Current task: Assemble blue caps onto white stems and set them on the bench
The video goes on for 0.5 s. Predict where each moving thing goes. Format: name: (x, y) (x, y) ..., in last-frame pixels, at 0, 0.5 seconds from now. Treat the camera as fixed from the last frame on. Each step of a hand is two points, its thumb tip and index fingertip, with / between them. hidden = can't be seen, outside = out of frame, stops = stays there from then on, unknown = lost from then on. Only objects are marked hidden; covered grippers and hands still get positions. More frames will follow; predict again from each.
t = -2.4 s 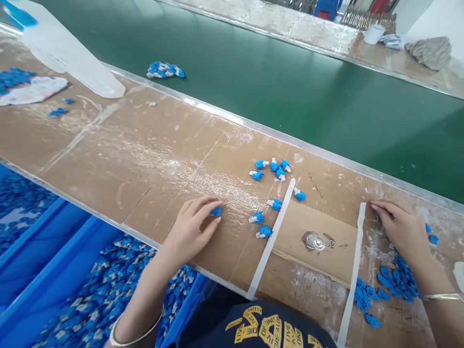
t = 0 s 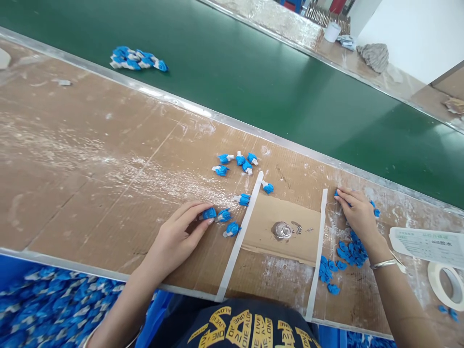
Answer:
blue and white stem piece: (208, 214) (244, 243)
small blue cap: (336, 193) (290, 234)
left hand: (211, 217)/(214, 209) (245, 248)/(242, 229)
right hand: (338, 196)/(333, 195) (295, 240)/(288, 226)

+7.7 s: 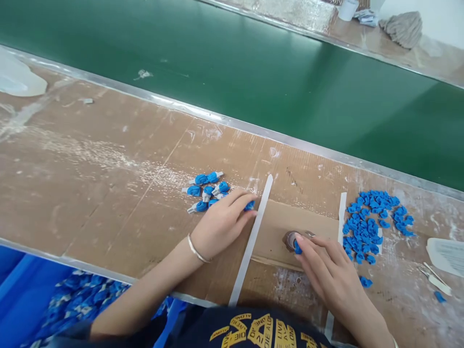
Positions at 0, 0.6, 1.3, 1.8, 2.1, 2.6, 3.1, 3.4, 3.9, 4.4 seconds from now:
blue and white stem piece: (249, 205) (288, 274) (283, 276) (158, 197) (146, 198) stops
small blue cap: (297, 246) (305, 276) hidden hidden hidden hidden hidden hidden hidden hidden
blue and white stem piece: hidden hidden hidden hidden hidden (228, 187) (254, 253) (267, 263) (280, 280) (280, 277)
small blue cap: hidden hidden hidden hidden hidden hidden (299, 245) (299, 258) (291, 280) hidden
left hand: (252, 208)/(258, 202) (292, 286)/(285, 253) (277, 274)/(274, 261) (168, 196)/(168, 189) (214, 190)/(217, 189) (231, 189)/(231, 188) (265, 270)/(267, 250) (274, 272)/(282, 252) (288, 298)/(276, 273) (288, 290)/(277, 276)
right hand: (304, 257)/(298, 238) (312, 287)/(316, 258) (328, 292)/(318, 273) (349, 261)/(343, 252) (354, 275)/(345, 257) (354, 276)/(343, 257) (304, 252)/(299, 235) (303, 265)/(304, 243) (297, 290)/(297, 268) (298, 317)/(287, 279)

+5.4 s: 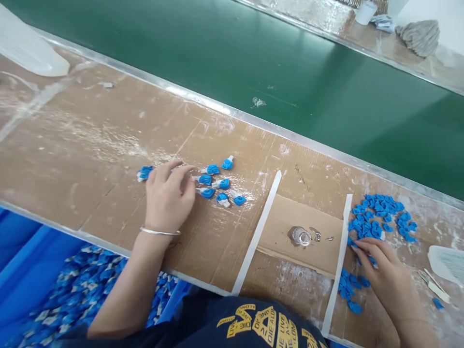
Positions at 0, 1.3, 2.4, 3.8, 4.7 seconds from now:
blue and white stem piece: (228, 163) (261, 244) (271, 250) (181, 195) (154, 175)
small blue cap: (351, 243) (351, 242) (298, 242) hidden hidden
blue and white stem piece: (205, 180) (205, 180) (205, 180) (205, 180) (218, 190)
left hand: (193, 173)/(195, 170) (255, 247)/(269, 239) (276, 262)/(279, 245) (189, 198)/(185, 187) (224, 192)/(225, 189)
right hand: (357, 251)/(355, 246) (359, 256)/(350, 247) (308, 251)/(299, 233) (356, 261)/(352, 247) (350, 258)/(351, 260)

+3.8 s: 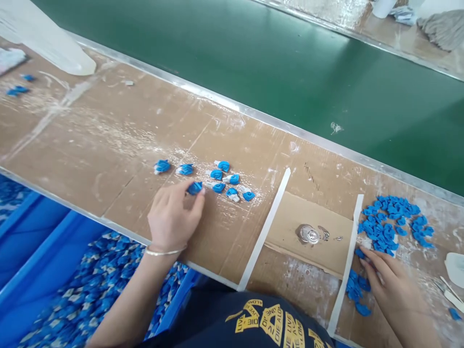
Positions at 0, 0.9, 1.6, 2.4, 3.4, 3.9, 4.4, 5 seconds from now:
blue and white stem piece: (195, 188) (170, 167) stops
blue and white stem piece: (216, 174) (229, 185) (280, 240) (300, 253) (197, 176) (192, 170) (187, 165) (187, 165)
small blue cap: (359, 253) (362, 251) (320, 242) (313, 259) hidden hidden hidden hidden
blue and white stem piece: (223, 166) (223, 166) (223, 166) (223, 166) (223, 166) (225, 166) (221, 173) (281, 252)
left hand: (202, 191)/(198, 181) (234, 187)/(235, 184) (283, 240)/(283, 231) (302, 258)/(300, 241) (199, 178)/(198, 172) (222, 170)/(230, 160) (225, 174)/(225, 168) (284, 259)/(287, 243)
right hand: (366, 263)/(362, 249) (360, 260)/(361, 261) (325, 252)/(342, 232) (318, 264)/(334, 237) (364, 232)/(356, 223) (362, 239)/(359, 236) (368, 260)/(352, 242) (322, 243)/(320, 225)

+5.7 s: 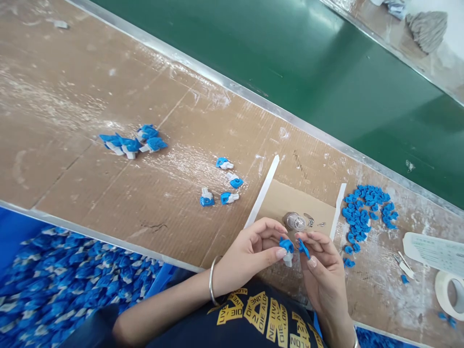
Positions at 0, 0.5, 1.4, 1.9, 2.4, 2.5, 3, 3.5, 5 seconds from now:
blue and white stem piece: (286, 248) (284, 248) hidden hidden (168, 156) stops
blue and white stem piece: (224, 163) (224, 163) (224, 163) (209, 160) (239, 229) (241, 228) (237, 218) (233, 210) (269, 254)
small blue cap: hidden hidden hidden hidden (330, 228) (312, 229) (297, 226) (313, 238) hidden
left hand: (291, 254)/(287, 236) (290, 252)/(283, 236) (190, 160)/(193, 148) (214, 161)/(217, 154) (227, 240)/(248, 231) (224, 243)/(248, 229) (242, 234)/(258, 225) (220, 218)/(245, 211) (273, 257)/(263, 244)
right hand: (310, 257)/(308, 236) (289, 267)/(287, 248) (347, 224)/(338, 214) (343, 217)/(339, 214) (331, 230)/(330, 222) (316, 234)/(313, 225) (300, 234)/(290, 224) (320, 244)/(320, 231) (281, 266)/(270, 257)

